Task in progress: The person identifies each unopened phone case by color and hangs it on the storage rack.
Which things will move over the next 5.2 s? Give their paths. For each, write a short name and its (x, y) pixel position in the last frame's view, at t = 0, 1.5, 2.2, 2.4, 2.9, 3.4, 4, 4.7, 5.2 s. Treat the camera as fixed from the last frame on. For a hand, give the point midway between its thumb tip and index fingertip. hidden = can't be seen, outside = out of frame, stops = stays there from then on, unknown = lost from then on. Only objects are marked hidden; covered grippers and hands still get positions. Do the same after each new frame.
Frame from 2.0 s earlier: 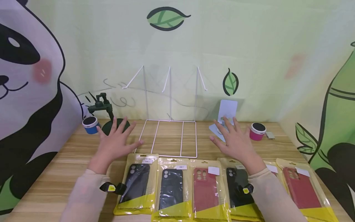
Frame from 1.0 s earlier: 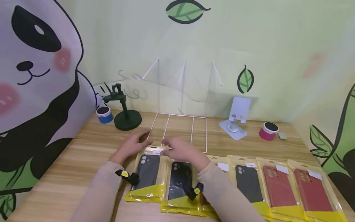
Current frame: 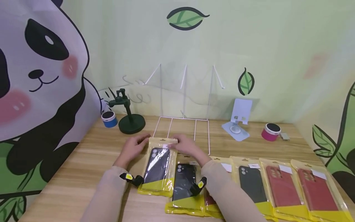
black phone case in yellow pouch: (158, 166) (186, 98) (185, 92) stops
left hand: (150, 134) (156, 140) stops
right hand: (168, 141) (192, 85) (193, 107) (188, 134) (186, 156) (186, 157) (186, 158) (187, 161) (187, 165)

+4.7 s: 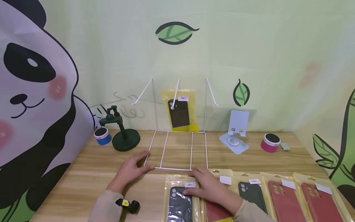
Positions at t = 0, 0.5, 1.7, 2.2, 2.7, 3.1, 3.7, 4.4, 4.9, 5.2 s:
black phone case in yellow pouch: (181, 205) (181, 208) (177, 180) (168, 142) (180, 132) (177, 119) stops
right hand: (183, 178) (183, 183) (180, 156) (175, 110) (181, 108) (183, 106) (187, 105) (190, 104) (199, 142) (214, 169)

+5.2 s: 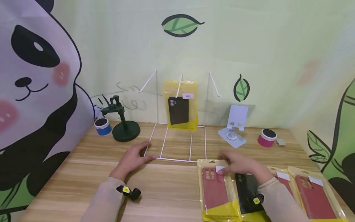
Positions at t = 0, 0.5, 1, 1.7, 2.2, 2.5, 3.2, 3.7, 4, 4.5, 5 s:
red phone case in yellow pouch: (215, 189) (217, 190) (210, 174) (185, 146) (170, 124) (177, 122) (180, 122) (182, 122) (176, 117) stops
right hand: (212, 162) (214, 163) (213, 147) (208, 106) (181, 100) (185, 98) (185, 99) (184, 100) stops

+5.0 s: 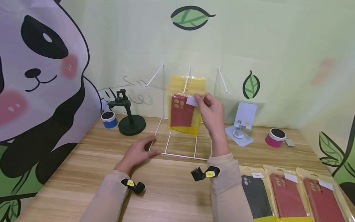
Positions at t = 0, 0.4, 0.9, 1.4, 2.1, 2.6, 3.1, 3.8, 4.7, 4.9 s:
red phone case in yellow pouch: (183, 112) (180, 112) (186, 112) (185, 111) (190, 124) (237, 122) (235, 121) (232, 111) stops
black phone case in yellow pouch: (256, 196) (256, 196) (256, 196) (256, 196) (256, 196) (256, 196) (256, 196) (258, 198) (198, 141) (191, 127)
right hand: (191, 99) (190, 101) (192, 100) (187, 102) (196, 108) (235, 103) (232, 103) (247, 166) (206, 118) (196, 101)

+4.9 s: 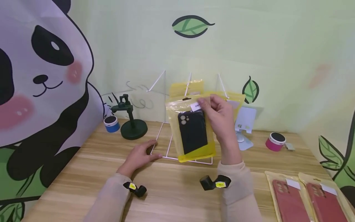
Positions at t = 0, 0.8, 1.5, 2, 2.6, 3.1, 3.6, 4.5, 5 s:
black phone case in yellow pouch: (192, 130) (188, 116) stops
red phone case in yellow pouch: (291, 202) (291, 202) (291, 202) (291, 202) (282, 199) (278, 196) (267, 167) (233, 130) (233, 129)
right hand: (197, 105) (193, 102) (198, 100) (224, 144) (276, 177) (272, 168) (272, 144) (240, 97) (237, 97)

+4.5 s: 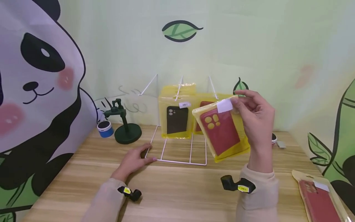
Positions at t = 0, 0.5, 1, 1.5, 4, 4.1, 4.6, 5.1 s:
red phone case in yellow pouch: (221, 129) (223, 129) (221, 123) (212, 117) (211, 112) stops
red phone case in yellow pouch: (318, 202) (318, 202) (318, 202) (318, 202) (293, 193) (291, 192) (283, 179) (246, 140)
right hand: (228, 97) (226, 98) (229, 97) (224, 96) (274, 172) (272, 172) (264, 157) (244, 123)

